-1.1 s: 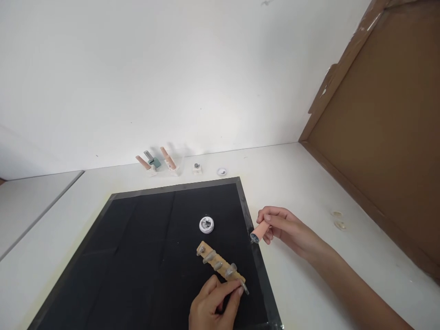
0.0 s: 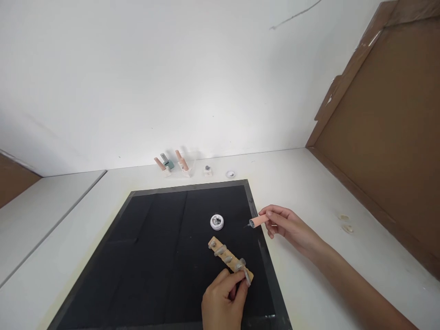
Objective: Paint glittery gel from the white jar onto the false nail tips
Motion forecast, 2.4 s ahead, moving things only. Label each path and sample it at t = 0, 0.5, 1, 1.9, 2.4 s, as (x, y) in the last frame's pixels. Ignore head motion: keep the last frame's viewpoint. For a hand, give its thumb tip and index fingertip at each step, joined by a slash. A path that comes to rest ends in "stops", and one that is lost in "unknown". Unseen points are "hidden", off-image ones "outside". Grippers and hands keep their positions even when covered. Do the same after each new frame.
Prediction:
pink-handled nail polish brush: (258, 221) (259, 231) (261, 241) (258, 246) (257, 247)
left hand: (245, 276)/(250, 278) (245, 282)/(250, 286) (250, 282)/(252, 289) (251, 284)/(256, 294) (247, 285)/(256, 289)
right hand: (266, 210)/(259, 218) (268, 219)/(261, 227) (268, 227)/(262, 236) (263, 230)/(259, 239) (262, 231)/(258, 240)

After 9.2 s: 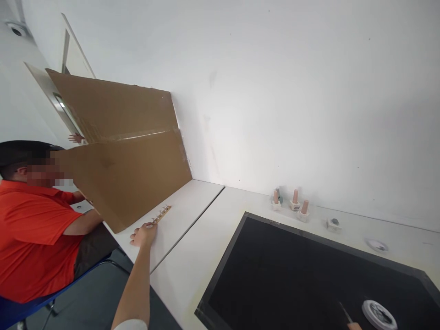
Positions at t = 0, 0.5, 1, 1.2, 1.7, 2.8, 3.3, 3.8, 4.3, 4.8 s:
white jar of glitter gel: (379, 315) (379, 315) (379, 315) (379, 315) (379, 315) (378, 308) (367, 315) outside outside outside
wooden stand with false nail tips: hidden (173, 218) (248, 246) (291, 285) outside outside stops

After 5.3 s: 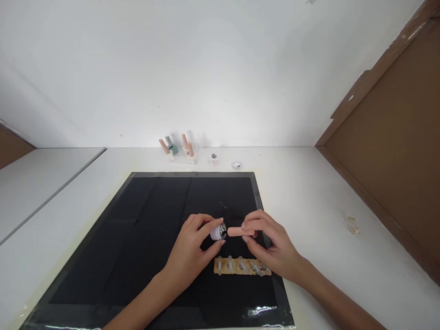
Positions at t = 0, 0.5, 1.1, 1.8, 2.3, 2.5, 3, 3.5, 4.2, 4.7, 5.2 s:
pink-handled nail polish brush: (239, 232) (238, 231) (238, 230) (241, 225) (239, 226) (239, 226) (240, 225) (240, 226) (245, 222) (247, 221) (254, 217)
white jar of glitter gel: (219, 232) (218, 232) (219, 231) (218, 230) (217, 232) (217, 231) (217, 232) (217, 231) (216, 229) (209, 228) (213, 228)
left hand: (218, 237)/(223, 220) (218, 238)/(224, 221) (218, 237)/(225, 220) (219, 236)/(224, 220) (219, 238)/(225, 221) (219, 237)/(224, 220) (218, 237)/(223, 221) (218, 237)/(223, 222) (216, 236)/(222, 220) (208, 234)/(211, 216) (205, 275)/(210, 258)
right hand: (249, 235)/(241, 234) (249, 233)/(239, 233) (248, 233)/(242, 233) (251, 224)/(249, 221) (248, 224)/(245, 222) (248, 224)/(245, 224) (249, 222)/(248, 219) (246, 221)/(249, 222) (252, 208)/(256, 218) (256, 206)/(259, 219) (263, 201)/(263, 215)

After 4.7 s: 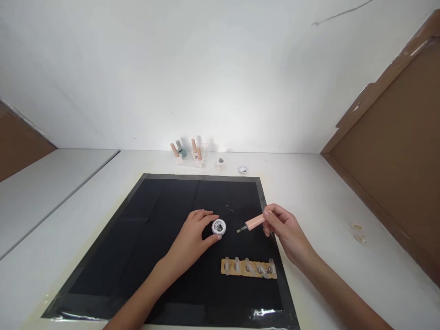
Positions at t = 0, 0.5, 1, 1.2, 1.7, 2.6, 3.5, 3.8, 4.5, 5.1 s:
pink-handled nail polish brush: (255, 222) (261, 219) (264, 218) (268, 214) (271, 204) (254, 207) (263, 203) (262, 200) (262, 224) (252, 233)
wooden stand with false nail tips: (249, 269) (249, 269) (250, 269) (247, 261) (218, 268) (227, 263) (232, 238) (233, 225) (251, 270) (248, 262)
left hand: (217, 233)/(220, 217) (215, 272)/(219, 256) (228, 276)/(232, 269) (237, 265)/(232, 255) (241, 228)/(251, 244) (246, 228)/(257, 247) (218, 220)/(232, 232) (211, 223)/(215, 225) (235, 249)/(232, 259) (235, 243)/(231, 253)
right hand: (264, 208)/(266, 221) (271, 204)/(270, 217) (274, 203)/(272, 216) (279, 200)/(277, 216) (285, 198)/(281, 203) (261, 248)/(262, 216) (265, 238)/(269, 210) (262, 233)/(267, 208) (272, 210)/(267, 219) (256, 220)/(256, 227)

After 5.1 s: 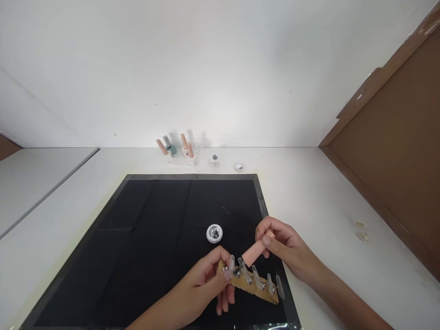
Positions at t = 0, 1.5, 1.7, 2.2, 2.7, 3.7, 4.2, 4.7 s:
pink-handled nail polish brush: (255, 251) (256, 256) (256, 250) (258, 236) (255, 239) (255, 254) (270, 231) (286, 208)
wooden stand with false nail tips: (250, 282) (255, 291) (255, 292) (255, 293) (254, 295) (256, 295) (252, 283) (227, 238)
left hand: (235, 265)/(230, 274) (241, 273)/(236, 282) (243, 272)/(237, 281) (241, 273)/(236, 281) (242, 275)/(237, 283) (240, 279)/(239, 288) (234, 265)/(232, 275) (209, 235)/(210, 237)
right hand: (260, 235)/(258, 242) (261, 243)/(260, 246) (260, 236)/(258, 241) (266, 225)/(259, 221) (269, 228)/(261, 232) (258, 247)/(251, 248) (275, 221)/(266, 224) (296, 203)/(291, 217)

